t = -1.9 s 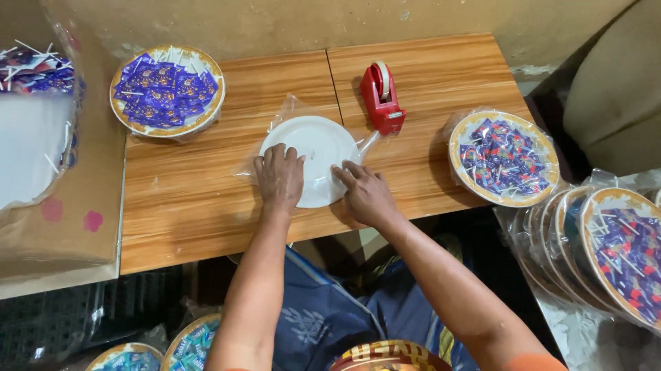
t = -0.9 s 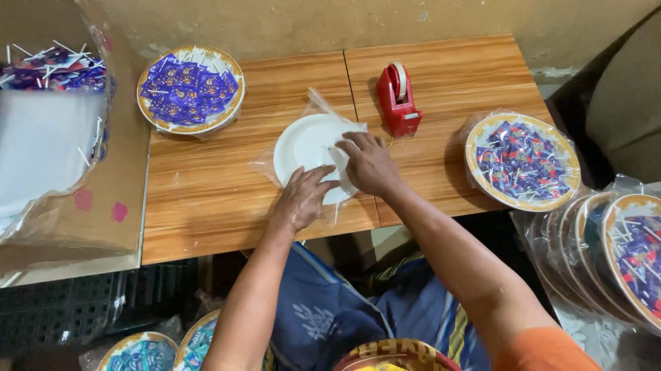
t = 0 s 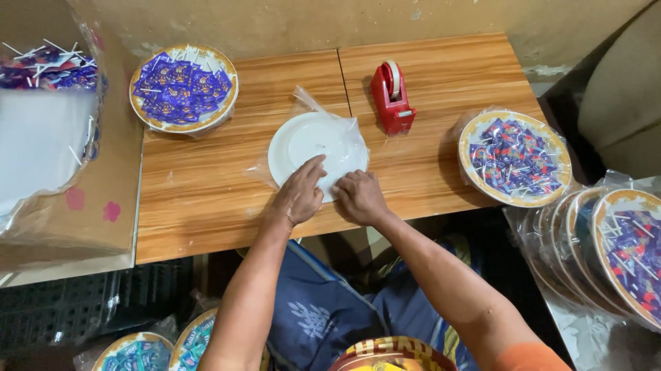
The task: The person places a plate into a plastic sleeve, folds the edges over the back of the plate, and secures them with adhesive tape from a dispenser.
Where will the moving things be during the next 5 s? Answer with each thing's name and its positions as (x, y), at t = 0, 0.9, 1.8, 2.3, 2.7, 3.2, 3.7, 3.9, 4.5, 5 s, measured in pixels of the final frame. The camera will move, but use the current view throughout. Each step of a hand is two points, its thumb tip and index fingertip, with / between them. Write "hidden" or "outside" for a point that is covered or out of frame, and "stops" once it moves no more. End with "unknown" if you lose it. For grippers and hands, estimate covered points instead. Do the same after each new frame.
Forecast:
left hand: (316, 188)/(325, 176) (326, 179)/(323, 176) stops
right hand: (332, 190)/(338, 193) (333, 185)/(341, 190) (402, 103)/(405, 107) (405, 110)/(406, 114) (401, 117)/(407, 126) (402, 129)/(402, 133) (348, 179)/(338, 177) (349, 182)/(339, 176) (347, 185)/(338, 174) (348, 198)/(337, 183)

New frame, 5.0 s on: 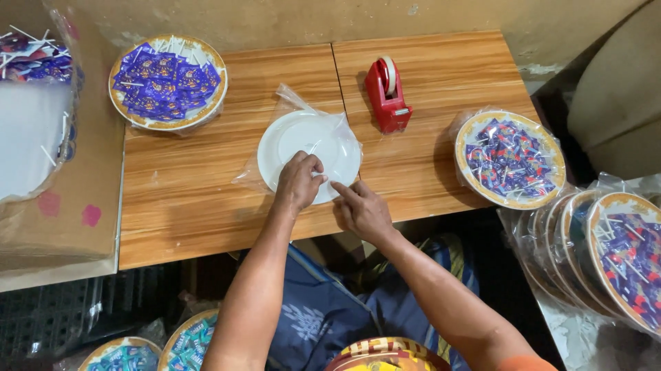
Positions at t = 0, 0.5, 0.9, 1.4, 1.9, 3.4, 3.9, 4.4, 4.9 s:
left hand: (324, 177)/(320, 172) (323, 177)/(319, 172) (309, 168)/(312, 163) (295, 177)/(309, 169) (317, 193)/(326, 193) (325, 177)/(322, 171) stops
right hand: (344, 201)/(332, 186) (340, 200)/(328, 172) (337, 200)/(325, 165) (350, 155)/(333, 138) (349, 193)/(337, 160) (335, 177)/(342, 185) (414, 103)/(413, 108) (401, 101)/(402, 106) (401, 116)/(403, 119)

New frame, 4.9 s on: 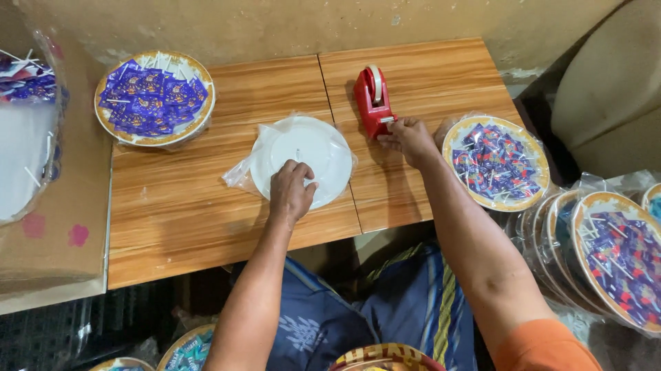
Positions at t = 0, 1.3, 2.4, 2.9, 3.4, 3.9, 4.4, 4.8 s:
gold-rimmed plate of lollipops in a clear plastic sleeve: (301, 163) (300, 163) (300, 162) (294, 160) (293, 161) (291, 154) (294, 160) (296, 163)
left hand: (314, 185)/(311, 179) (312, 183)/(311, 177) (320, 188)/(310, 177) (318, 183)/(306, 176) (313, 183)/(303, 169) (282, 176)/(285, 170) (303, 196)/(306, 184) (309, 192)/(310, 179)
right hand: (388, 123)/(390, 126) (332, 190)/(323, 181) (337, 193)/(324, 176) (337, 197)/(321, 182) (324, 202)/(310, 173) (329, 175)/(317, 154) (340, 163)/(321, 145) (320, 219)/(322, 190)

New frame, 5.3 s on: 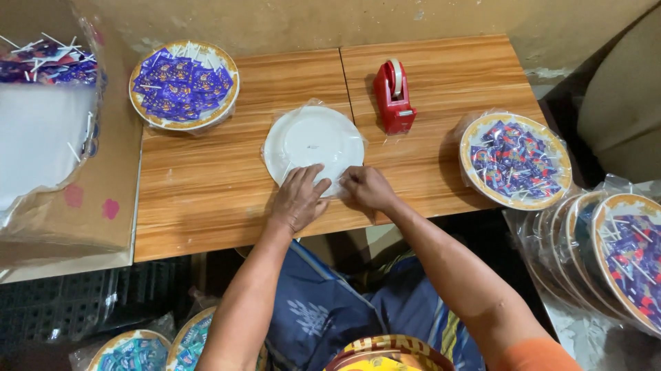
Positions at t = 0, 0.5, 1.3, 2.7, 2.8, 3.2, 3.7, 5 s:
left hand: (325, 198)/(325, 185) (337, 190)/(332, 186) (329, 192)/(324, 190) (324, 184)/(324, 173) stops
right hand: (343, 181)/(340, 183) (348, 179)/(343, 179) (338, 180)/(341, 183) (392, 126)/(392, 130) (416, 110)/(415, 114) (404, 105)/(403, 111) (406, 116)/(406, 120) (358, 166)/(347, 168)

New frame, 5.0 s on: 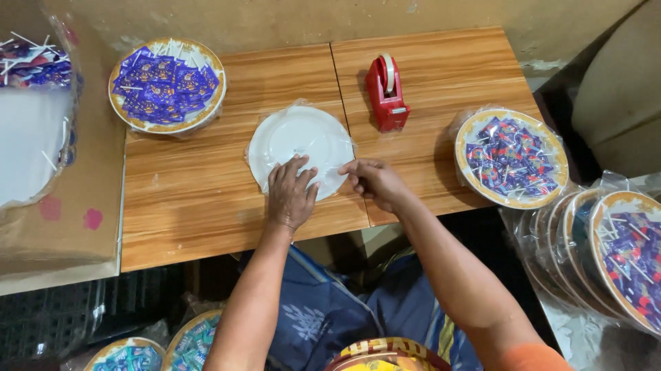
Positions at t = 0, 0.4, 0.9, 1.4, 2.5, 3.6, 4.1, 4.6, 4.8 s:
left hand: (319, 183)/(316, 173) (319, 183)/(316, 173) (319, 185)/(316, 172) (327, 187)/(315, 173) (324, 180)/(316, 175) (318, 179)/(312, 161) (320, 178)/(313, 161) (325, 179)/(319, 171) (323, 179)/(317, 179)
right hand: (353, 167)/(342, 170) (336, 184)/(324, 180) (338, 187)/(324, 177) (343, 187)/(326, 179) (341, 195)/(332, 172) (335, 199)/(315, 172) (332, 197)/(317, 169) (342, 191)/(334, 154) (342, 194)/(333, 162)

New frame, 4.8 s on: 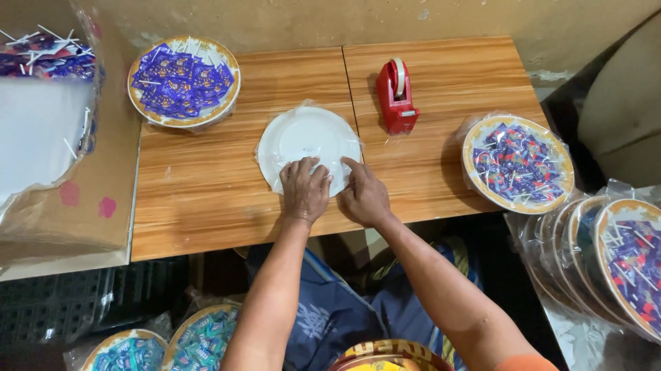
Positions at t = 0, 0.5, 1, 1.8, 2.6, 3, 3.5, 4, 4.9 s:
gold-rimmed plate of lollipops in a clear plastic sleeve: (309, 153) (309, 153) (307, 152) (308, 158) (306, 143) (308, 162) (303, 167) (294, 161) (210, 88)
left hand: (331, 177)/(325, 176) (327, 171)/(322, 178) (326, 158)/(317, 168) (253, 160)/(254, 154) (250, 141)/(248, 143) (260, 166)/(241, 151) (252, 157)/(251, 153) (241, 154)/(248, 153) (201, 130)/(172, 130)
right hand: (349, 192)/(342, 160) (350, 193)/(342, 161) (358, 184)/(357, 153) (368, 153)/(369, 156) (361, 133)/(366, 126) (354, 159)/(382, 113) (349, 164)/(348, 139) (337, 162)/(337, 153) (251, 106)/(256, 95)

